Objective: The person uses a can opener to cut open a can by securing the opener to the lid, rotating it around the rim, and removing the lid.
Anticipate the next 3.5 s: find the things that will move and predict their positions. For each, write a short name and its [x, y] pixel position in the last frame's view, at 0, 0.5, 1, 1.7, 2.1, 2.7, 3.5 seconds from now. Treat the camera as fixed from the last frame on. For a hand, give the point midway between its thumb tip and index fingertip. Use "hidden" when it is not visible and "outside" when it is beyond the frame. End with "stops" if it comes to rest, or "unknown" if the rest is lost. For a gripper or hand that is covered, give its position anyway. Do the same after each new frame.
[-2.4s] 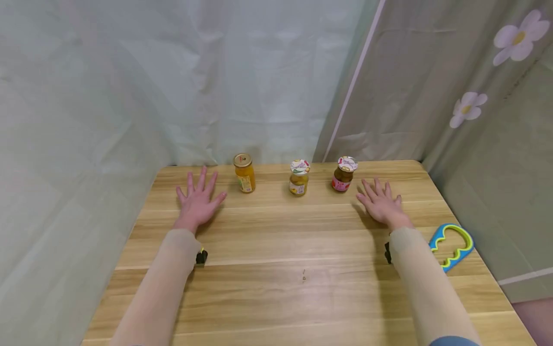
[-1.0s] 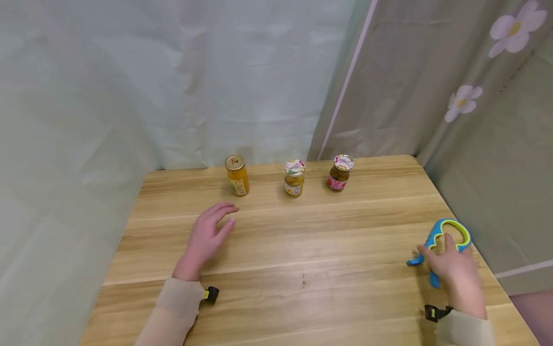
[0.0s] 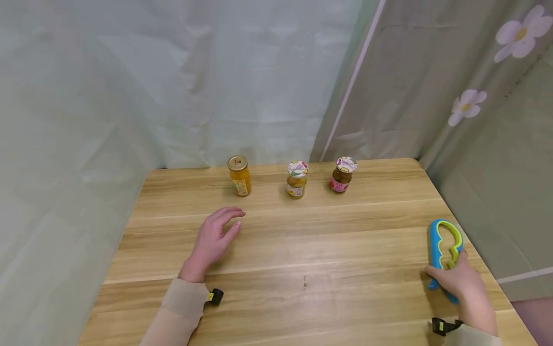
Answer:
blue and green jar opener: [443, 238] [441, 228] [440, 219] [394, 170] [381, 169] [377, 173] [358, 183]
left hand: [232, 218] [231, 218] [228, 217] [217, 214] [217, 213] [212, 196] [228, 177]

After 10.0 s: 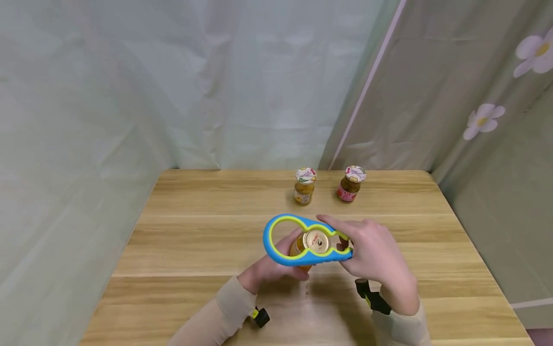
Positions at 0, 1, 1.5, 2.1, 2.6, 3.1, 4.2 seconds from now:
blue and green jar opener: [308, 240] [313, 235] [319, 230] [326, 224] stops
tall glass jar of orange jam: [302, 250] [294, 236] [287, 230] [259, 202] [242, 190] stops
gold lid with white underside: [316, 241] [340, 268] stops
left hand: [307, 253] [297, 240] [288, 230] [258, 202] [239, 190] [235, 187] [234, 188]
right hand: [322, 234] [327, 231] [332, 227] [339, 223] stops

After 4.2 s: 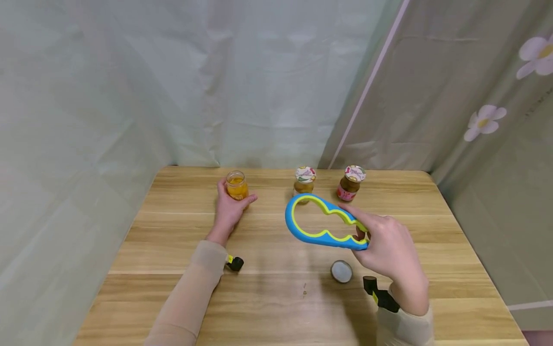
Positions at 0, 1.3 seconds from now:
blue and green jar opener: [327, 223] [352, 216]
left hand: [232, 186] [265, 204]
right hand: [341, 225] [363, 221]

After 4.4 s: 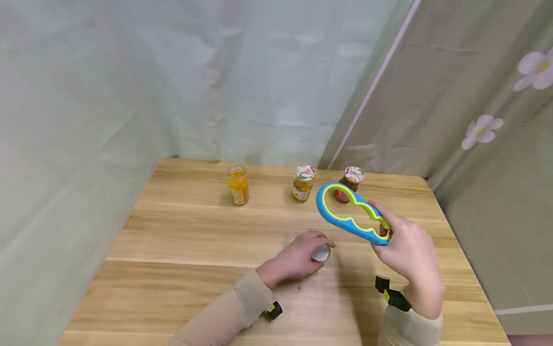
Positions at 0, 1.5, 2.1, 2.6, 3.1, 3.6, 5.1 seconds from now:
gold lid with white underside: [321, 253] [233, 210] [234, 215] [235, 217] [237, 218] [236, 218] hidden
left hand: [320, 256] [229, 206] [232, 215] [233, 217] [233, 218] [234, 219] [254, 201]

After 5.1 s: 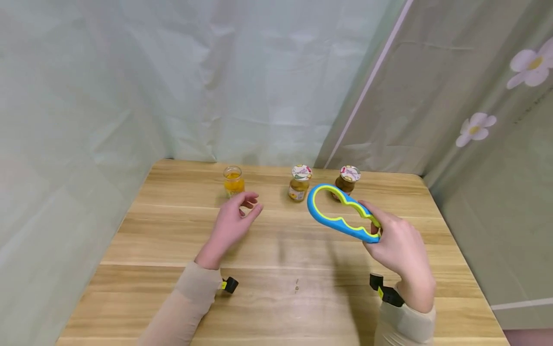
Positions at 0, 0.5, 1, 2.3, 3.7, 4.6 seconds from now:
blue and green jar opener: [344, 213] [348, 212] [349, 213] [349, 214] [345, 215] [321, 221]
yellow jam jar with patterned white lid: [299, 184] [299, 184] [300, 183] [300, 182] [300, 184] [304, 214]
left hand: [251, 202] [276, 189] [287, 184] [295, 183] [293, 184] [303, 220]
right hand: [356, 220] [359, 220] [360, 221] [360, 221] [358, 222] [336, 222]

